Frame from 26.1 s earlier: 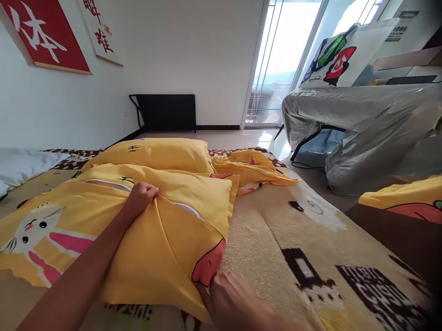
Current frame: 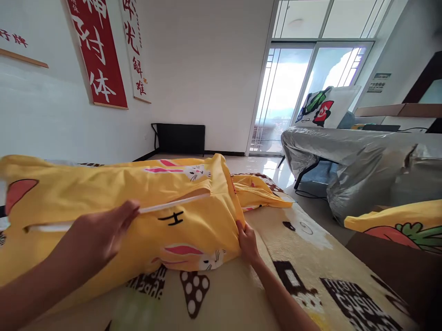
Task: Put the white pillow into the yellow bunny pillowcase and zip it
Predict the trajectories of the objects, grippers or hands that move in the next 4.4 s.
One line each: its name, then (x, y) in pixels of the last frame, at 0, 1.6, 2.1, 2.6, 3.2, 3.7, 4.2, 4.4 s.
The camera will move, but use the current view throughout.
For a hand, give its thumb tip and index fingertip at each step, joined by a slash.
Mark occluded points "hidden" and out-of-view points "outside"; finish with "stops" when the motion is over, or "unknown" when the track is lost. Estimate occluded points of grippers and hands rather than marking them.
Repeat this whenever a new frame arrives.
pillow in yellow bunny pillowcase: (124, 216) (187, 242) (177, 238) (173, 257) (173, 248) (164, 264) (158, 168) (168, 203)
right hand: (237, 220)/(234, 228) (298, 244)/(298, 252) (265, 236)/(269, 247) (273, 234)/(272, 230) (226, 215)/(228, 219) (246, 195)/(258, 195) (246, 206)/(262, 209) (232, 240)/(245, 226)

